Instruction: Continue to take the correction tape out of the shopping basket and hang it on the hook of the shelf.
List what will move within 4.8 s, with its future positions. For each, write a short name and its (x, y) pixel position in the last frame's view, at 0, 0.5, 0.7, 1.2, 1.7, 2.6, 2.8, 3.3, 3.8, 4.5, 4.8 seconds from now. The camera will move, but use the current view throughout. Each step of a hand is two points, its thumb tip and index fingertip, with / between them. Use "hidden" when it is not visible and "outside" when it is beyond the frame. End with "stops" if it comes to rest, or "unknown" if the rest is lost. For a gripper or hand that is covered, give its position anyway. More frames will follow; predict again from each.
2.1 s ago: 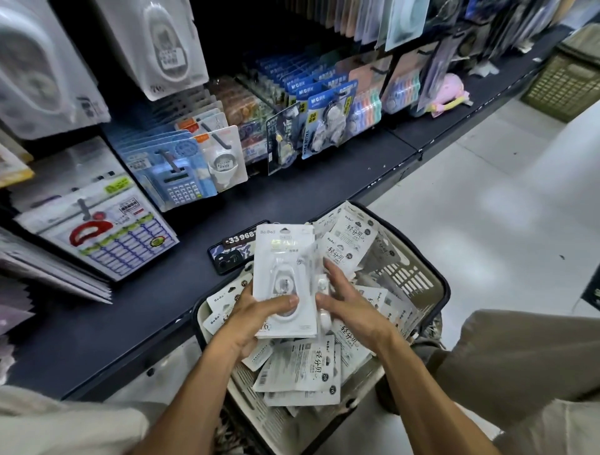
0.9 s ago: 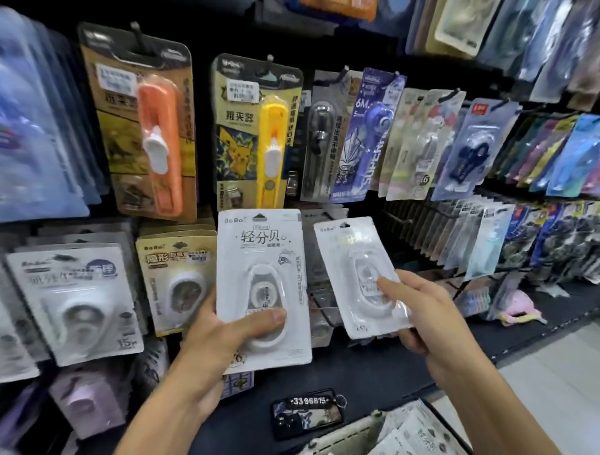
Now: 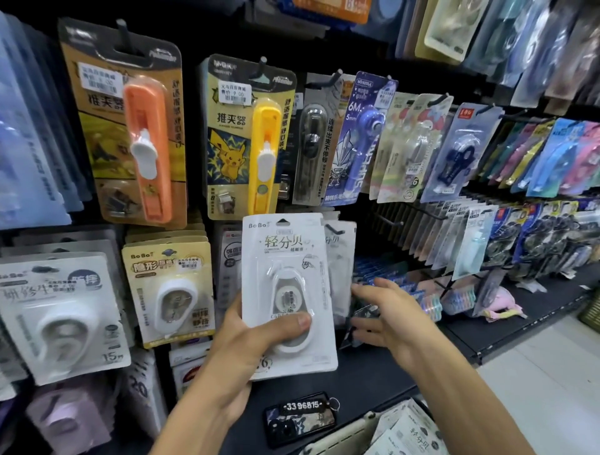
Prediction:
white correction tape pack: (289, 294) (314, 299) (335, 295) (361, 276) (363, 272) (347, 271) (325, 251) (325, 251) (325, 251) hidden hidden
white correction tape pack: hidden (273, 283) (286, 313) (295, 311) (279, 314) (269, 297) (277, 294) (308, 299) (360, 281) hidden hidden
white correction tape pack: hidden hidden hidden hidden hidden hidden hidden (258, 278) (263, 291) (306, 281) (350, 279)
white correction tape pack: hidden hidden hidden hidden hidden hidden hidden hidden hidden (263, 270) (274, 283)
left hand: (308, 338)/(294, 290) (338, 345)/(306, 289) (320, 323)/(300, 294) (311, 322)/(289, 288) (289, 334)/(282, 295) (274, 316)/(272, 283) (289, 309)/(272, 271) (292, 294)/(276, 272) (269, 298)/(259, 265) (297, 282)/(289, 258) (275, 277)/(274, 261)
right hand: (355, 284)/(364, 271) (317, 312)/(313, 300) (338, 287)/(329, 284) (368, 261)/(372, 260) (365, 260)/(363, 253) (347, 278)/(340, 253) (325, 274)/(318, 262) (306, 320)/(306, 297) (368, 285)/(374, 270) (311, 313)/(334, 275) (367, 288)/(371, 268)

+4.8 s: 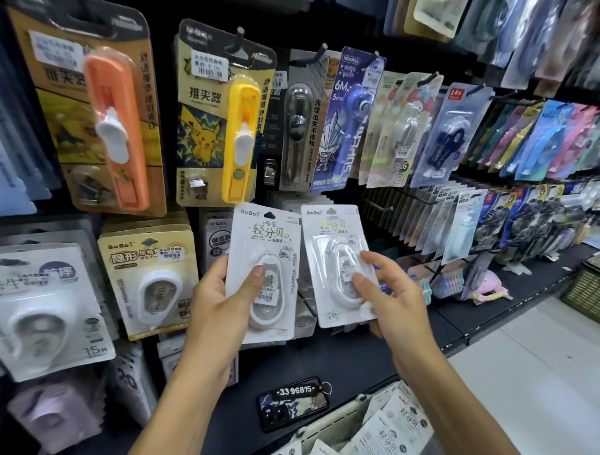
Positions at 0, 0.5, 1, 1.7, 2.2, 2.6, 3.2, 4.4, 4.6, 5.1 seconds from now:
white correction tape pack: (263, 272) (256, 272) (312, 256) (304, 242) (300, 237) (288, 241) stops
left hand: (262, 265)/(261, 249) (249, 264)/(250, 248) (292, 269)/(275, 248) (285, 291)/(271, 248) (280, 293)/(271, 253) (287, 315)/(279, 281) outside outside outside outside
right hand: (356, 274)/(360, 254) (360, 276)/(360, 257) (332, 276)/(351, 241) (313, 267)/(316, 239) (305, 268)/(312, 231) (324, 334)/(334, 304) outside outside outside outside

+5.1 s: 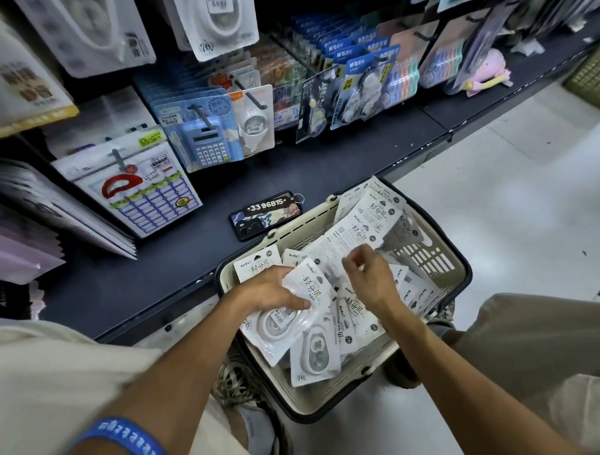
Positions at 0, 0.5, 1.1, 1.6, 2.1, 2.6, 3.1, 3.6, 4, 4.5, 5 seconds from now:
white correction tape pack: (315, 347) (312, 326) (297, 278) (296, 264) hidden hidden hidden hidden hidden hidden hidden
white correction tape pack: hidden (347, 329) (338, 304) (317, 299) (307, 282) (293, 263) (301, 296) (300, 265) hidden hidden hidden
white correction tape pack: hidden hidden hidden hidden (329, 347) (324, 330) (334, 332) (325, 302) (312, 306) (309, 288) (306, 238)
white correction tape pack: hidden hidden hidden hidden (380, 281) (380, 281) (380, 281) (380, 281) (380, 281) (377, 272) (347, 218)
left hand: (308, 307)/(308, 289) (322, 330)/(308, 308) (316, 286)/(312, 269) (319, 271)/(321, 264) (321, 281)/(304, 263) (313, 283)/(280, 260) (317, 286)/(306, 283) (324, 286)/(305, 272) (329, 304)/(308, 288) (317, 290)/(300, 267) (328, 236)/(309, 194)
right hand: (341, 260)/(344, 264) (339, 311)/(338, 289) (350, 250)/(330, 236) (330, 260)/(335, 256) (322, 257)/(320, 259) (344, 316)/(351, 307) (322, 293)/(343, 269) (342, 277)/(332, 293) (322, 303)/(314, 288) (383, 277)/(379, 287) (354, 231)/(351, 175)

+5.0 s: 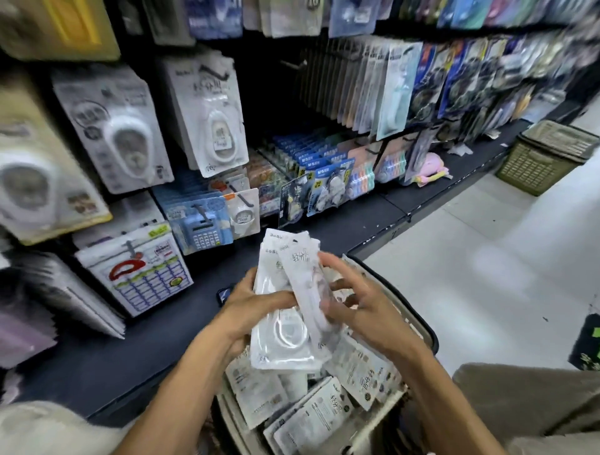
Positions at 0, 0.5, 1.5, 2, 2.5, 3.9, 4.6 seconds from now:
white correction tape pack: hidden hidden hidden hidden hidden (196, 171) (203, 149)
white correction tape pack: hidden (112, 74) (75, 72) (25, 24) (69, 35) (229, 121) (223, 74)
white correction tape pack: (279, 310) (125, 191) (137, 175) (82, 149) (118, 135) hidden hidden
white correction tape pack: (309, 293) (261, 132) (257, 127) (249, 134) (204, 90) hidden hidden
left hand: (299, 308)/(285, 272) (153, 208)/(169, 171) (190, 197)/(171, 157) (137, 168)/(131, 137) (170, 149)/(145, 120) (185, 144)/(166, 115) (185, 126)/(161, 96)
right hand: (321, 303)/(316, 258) (280, 136)/(282, 161) (281, 122)/(268, 140) (269, 117)/(277, 141) (214, 109)/(224, 124) (251, 136)/(248, 136) (203, 162)/(223, 141)

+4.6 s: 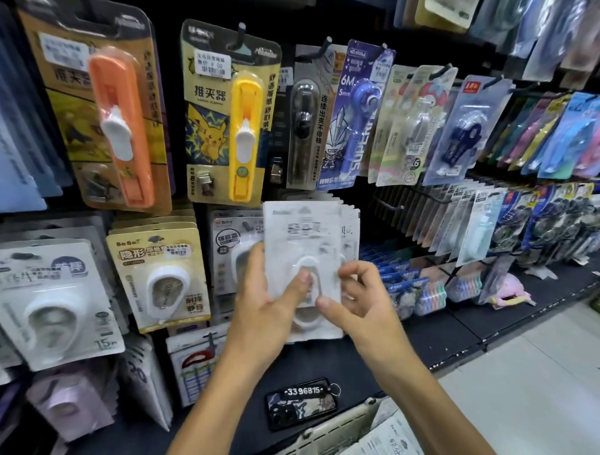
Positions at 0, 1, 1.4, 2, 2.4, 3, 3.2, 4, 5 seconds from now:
white correction tape pack: hidden (347, 278) (345, 268) (366, 263) (404, 256) (377, 241) (367, 247) stops
white correction tape pack: (303, 270) (315, 256) stops
white correction tape pack: hidden hidden hidden hidden hidden hidden outside (384, 448) outside
left hand: (310, 272)/(294, 243) (283, 284)/(270, 243) (281, 287)/(271, 245) (288, 290)/(277, 245) (337, 305)/(333, 249) (342, 316)/(339, 263) (330, 356)/(324, 304) outside/(358, 432) outside
right hand: (316, 301)/(332, 280) (350, 285)/(344, 257) (349, 273)/(349, 236) (379, 267)/(382, 230) (419, 255)/(416, 231) (398, 273)/(403, 254) (381, 340)/(380, 331) outside outside

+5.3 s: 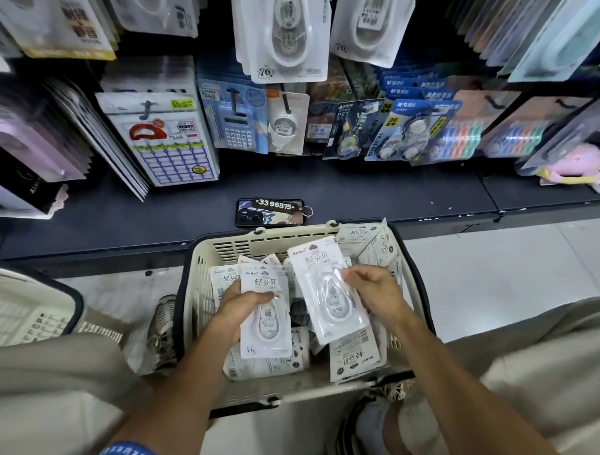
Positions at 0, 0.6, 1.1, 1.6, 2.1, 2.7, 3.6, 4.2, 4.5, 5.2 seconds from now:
white correction tape pack: (265, 311) (280, 360) (276, 330) (294, 314) (331, 284) (243, 90) (253, 48) (327, 37) hidden hidden
white correction tape pack: (327, 290) (281, 311) (257, 291) (298, 290) (299, 208) hidden hidden hidden outside outside
white correction tape pack: (354, 352) (351, 349) (338, 317) (318, 286) (354, 202) outside outside outside outside outside
white correction tape pack: hidden hidden (347, 275) (330, 261) (431, 122) outside outside hidden hidden hidden
left hand: (275, 296)/(266, 283) (297, 298)/(283, 286) (269, 273)/(252, 269) (313, 262)/(306, 268) (345, 220)/(327, 189) outside outside outside outside outside
right hand: (338, 280)/(334, 287) (370, 340)/(340, 323) (348, 305)/(345, 290) (338, 260)/(327, 267) (401, 164)/(392, 165) outside outside outside outside outside/(448, 7)

